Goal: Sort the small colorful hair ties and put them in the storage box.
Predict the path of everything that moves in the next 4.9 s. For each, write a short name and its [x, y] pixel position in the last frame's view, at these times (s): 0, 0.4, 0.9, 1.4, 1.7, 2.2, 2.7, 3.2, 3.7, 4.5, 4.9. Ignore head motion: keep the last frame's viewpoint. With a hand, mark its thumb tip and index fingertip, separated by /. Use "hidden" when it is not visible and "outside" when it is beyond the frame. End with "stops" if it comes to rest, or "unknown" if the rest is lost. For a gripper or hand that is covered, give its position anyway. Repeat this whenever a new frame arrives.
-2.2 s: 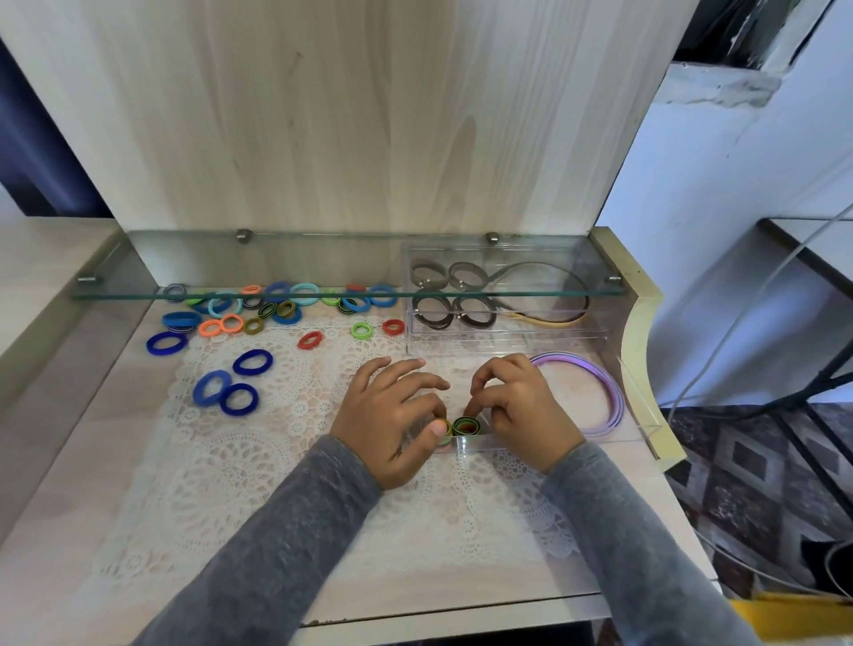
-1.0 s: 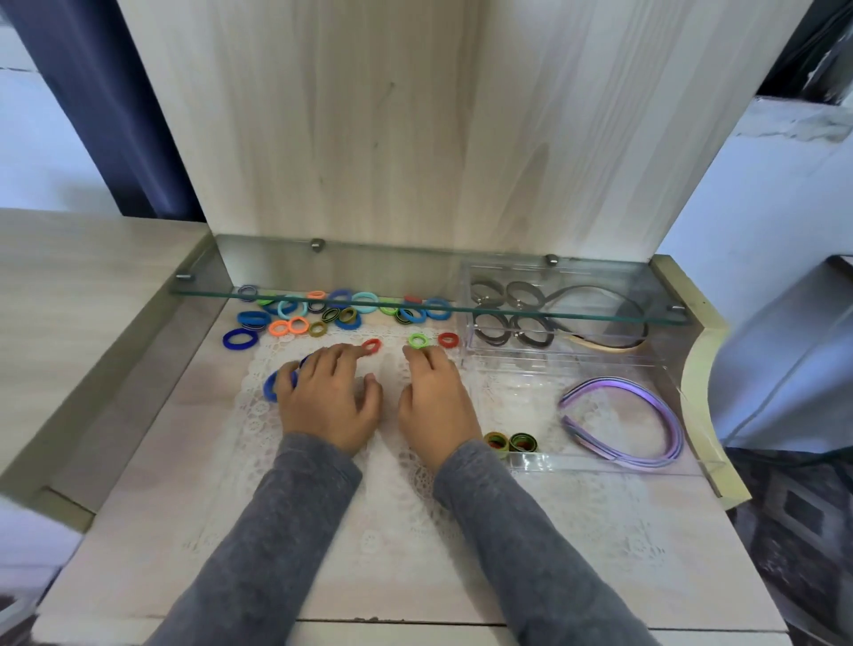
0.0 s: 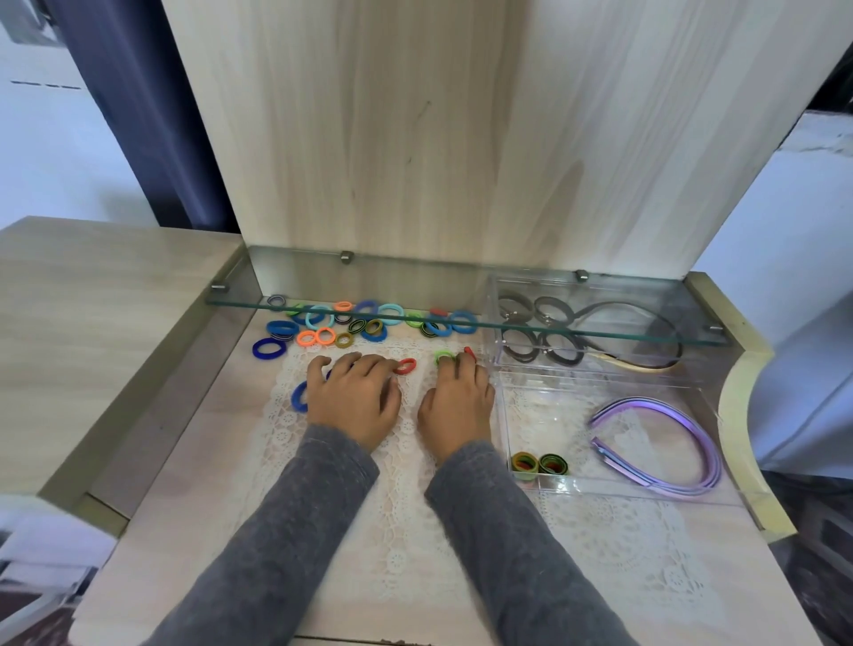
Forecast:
small red hair tie: [405, 366] [408, 382] [378, 408] [376, 409] [376, 409] [376, 409] [376, 409] [376, 409] hidden hidden hidden
small light green hair tie: [444, 357] [437, 373] [390, 394] [381, 400] [380, 403] [381, 405] [381, 405] [381, 405] [381, 405] hidden hidden
small red hair tie: [469, 354] [467, 361] [467, 361] [467, 361] [467, 361] [455, 364] [442, 367] [436, 374] [414, 376] [378, 396] [376, 397]
small olive hair tie: [344, 340] [344, 340] [344, 340] [344, 340] [344, 340] [352, 354] [362, 371] [373, 390] [383, 401] hidden hidden
left hand: [390, 381]/[389, 373] [398, 389]/[394, 390] [362, 412]/[365, 402] [333, 394]/[342, 368] [316, 384]/[321, 363] [341, 358]/[336, 344] [344, 366]/[338, 363] [361, 397]/[364, 395] [370, 410]/[375, 406] [342, 400]/[350, 374] [341, 396]/[350, 371]
right hand: [439, 384]/[447, 350] [438, 396]/[438, 382] [398, 403]/[396, 391] [384, 410]/[388, 394] [382, 415]/[388, 391] [441, 382]/[464, 346] [437, 385]/[446, 364] [442, 392]/[441, 381] [417, 381]/[418, 374] [381, 403]/[385, 390] [374, 418]/[381, 398]

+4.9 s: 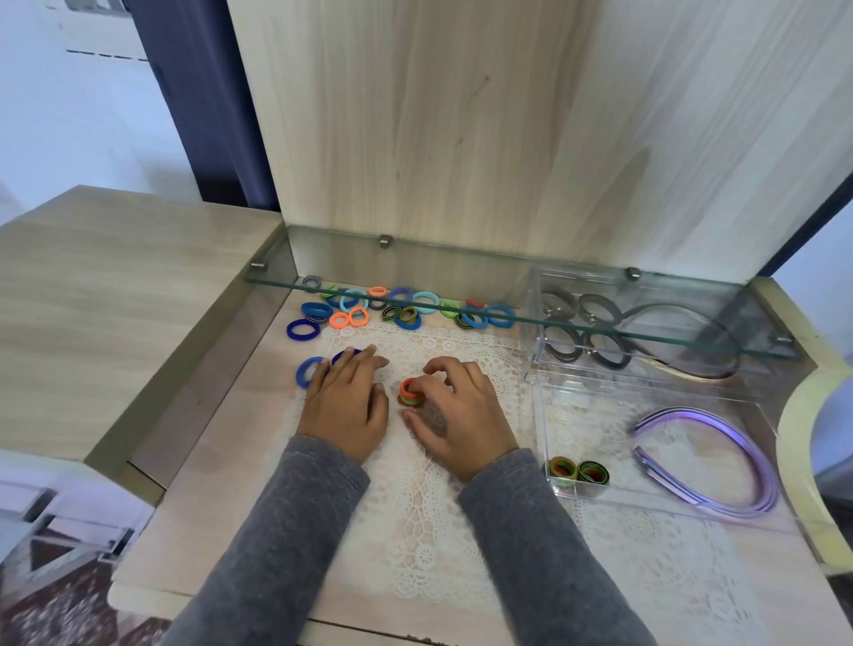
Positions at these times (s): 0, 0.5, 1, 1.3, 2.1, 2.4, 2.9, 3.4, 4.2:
small red hair tie: [411, 388] [412, 391] [424, 407] [427, 415] [557, 411] [612, 427] [622, 456] [623, 479] [626, 485]
left hand: [374, 383]/[383, 358] [374, 388]/[390, 361] [387, 411]/[411, 391] [392, 429]/[420, 404] [515, 423]/[553, 392] [570, 432]/[609, 406] [583, 437]/[618, 429] [574, 437]/[612, 435] [589, 485]/[634, 478]
right hand: [406, 409]/[414, 389] [410, 413]/[409, 392] [413, 409]/[413, 402] [413, 413]/[416, 408] [537, 414]/[543, 407] [592, 431]/[597, 421] [605, 458]/[601, 450] [642, 471]/[606, 460] [644, 473]/[623, 467]

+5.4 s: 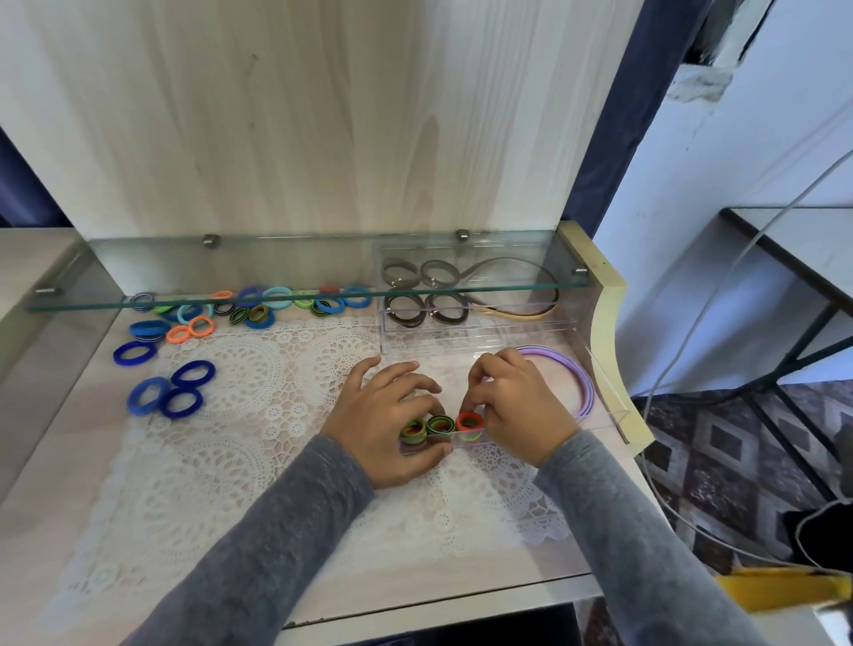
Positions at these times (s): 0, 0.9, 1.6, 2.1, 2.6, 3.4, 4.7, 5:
small orange hair tie: [179, 333] [179, 333] [179, 333] [176, 332] [181, 346] [237, 367] stops
small orange hair tie: [201, 326] [201, 326] [201, 326] [201, 326] [201, 326] [197, 323] [213, 343] [226, 353]
small dark green striped hair tie: hidden [319, 309] [319, 309] [318, 310] [316, 311] [306, 327] [234, 361] [234, 361]
left hand: [451, 444]/[437, 420] [303, 386]/[300, 353] [221, 387]/[206, 364] [186, 355]/[168, 329] [174, 358]/[179, 354] [202, 356]/[201, 327] [196, 353]/[197, 344] [210, 358]/[218, 350]
right hand: [482, 405]/[462, 417] [347, 380]/[328, 355] [290, 372]/[314, 333] [297, 343]/[320, 307] [302, 339]/[325, 316] [301, 336]/[309, 325] [252, 332]/[255, 315] [274, 323]/[268, 311]

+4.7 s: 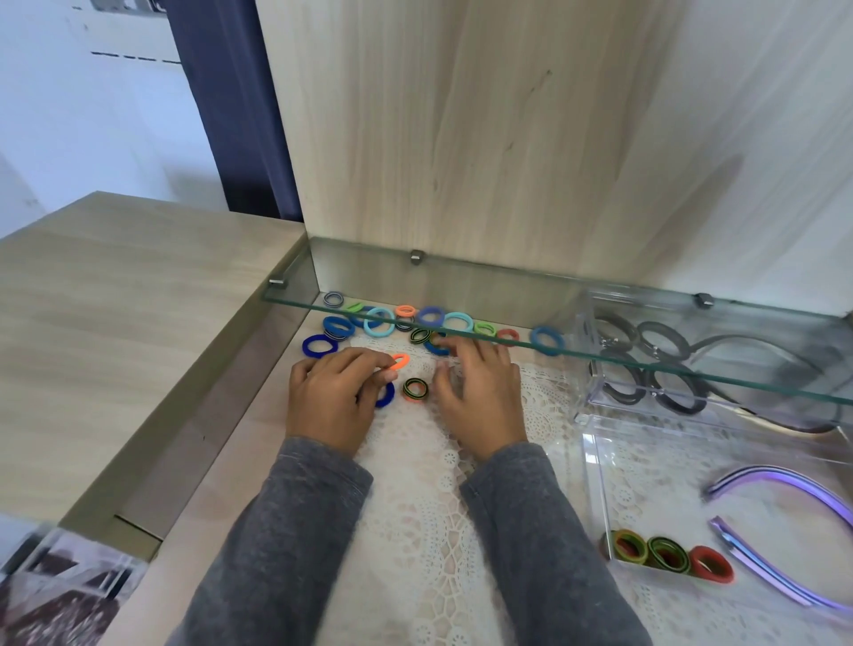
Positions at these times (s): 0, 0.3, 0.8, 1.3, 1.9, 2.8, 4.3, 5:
small orange hair tie: [397, 362] [411, 378] [419, 384] [415, 387] [415, 387] [422, 403] [641, 488] [621, 495]
small olive hair tie: [439, 340] [438, 339] [437, 338] [444, 360] [415, 382] [424, 398] [641, 478] [620, 488]
left hand: [381, 370]/[383, 361] [397, 381]/[403, 373] [403, 395]/[413, 387] [387, 395]/[401, 363] [381, 391]/[388, 356] [379, 392]/[402, 370] [597, 485]/[640, 464] [581, 485]/[611, 461]
right hand: [439, 362]/[443, 343] [453, 353]/[449, 338] [457, 348]/[446, 333] [442, 369]/[444, 363] [407, 388]/[419, 380] [414, 399]/[421, 391] [628, 506]/[627, 485] [611, 506]/[602, 481]

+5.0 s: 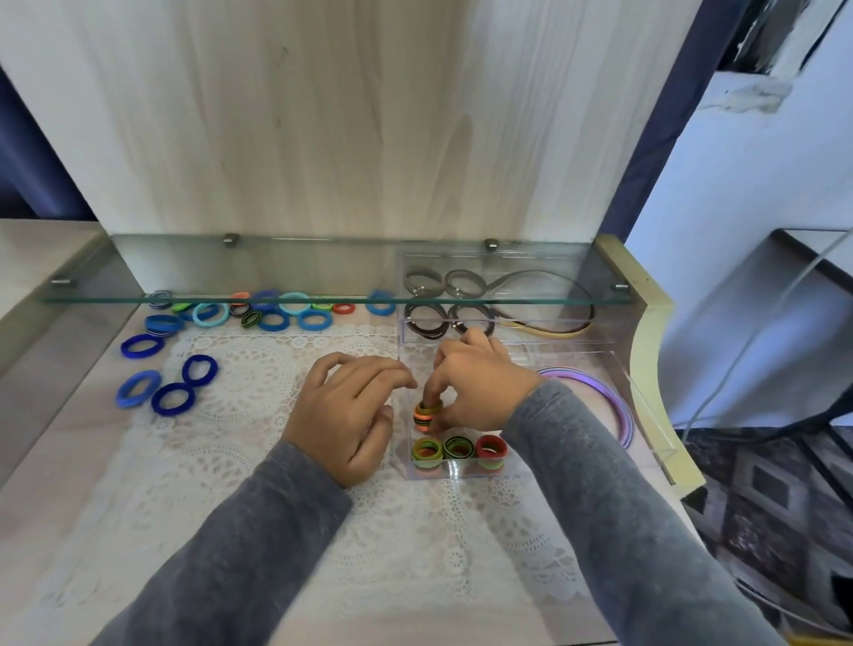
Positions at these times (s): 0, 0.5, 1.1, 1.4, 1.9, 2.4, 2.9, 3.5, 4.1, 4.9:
small olive hair tie: [428, 408] [425, 421] stops
left hand: [382, 409]/[411, 385] [387, 423]/[410, 409] [392, 445]/[418, 427] [387, 447]/[418, 427] [400, 430]/[422, 406] [413, 430]/[425, 404] [389, 403]/[407, 384] [376, 396]/[392, 371] [267, 383]/[253, 341] [254, 335]/[245, 314]
right hand: [416, 423]/[413, 406] [446, 405]/[408, 414] [441, 416]/[421, 430] [459, 402]/[412, 425] [460, 400]/[434, 422] [465, 396]/[434, 407] [443, 404]/[419, 405] [450, 393]/[418, 380] [311, 377]/[319, 339] [322, 332]/[347, 302]

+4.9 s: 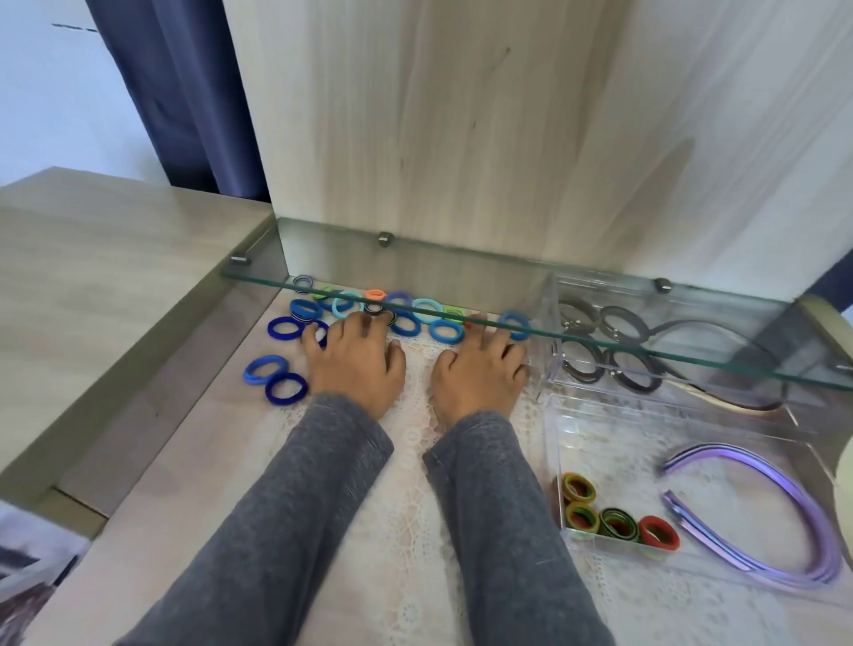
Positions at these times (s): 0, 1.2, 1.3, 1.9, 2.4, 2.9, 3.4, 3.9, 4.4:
small red hair tie: [475, 321] [410, 349] [396, 360] [391, 378] stops
small light green hair tie: [453, 314] [453, 314] [453, 314] [453, 314] [450, 311] [453, 322] [448, 354] [393, 370] [390, 372]
small dark gray hair tie: hidden hidden hidden hidden hidden [321, 310] [324, 316] [324, 323] [318, 328]
left hand: [392, 338]/[382, 313] [373, 376]/[380, 366] [356, 366]/[360, 354] [307, 323]/[297, 311] [306, 314]/[305, 306] [312, 316]/[317, 312] [325, 327]/[324, 318] [321, 323]/[322, 319] [328, 324]/[322, 323]
right hand: [456, 347]/[483, 319] [413, 354]/[418, 353] [397, 362]/[403, 361] [383, 371]/[404, 352] [465, 332]/[459, 302] [461, 325]/[464, 324] [450, 363]/[453, 361] [392, 378]/[399, 368] [410, 365]/[417, 342]

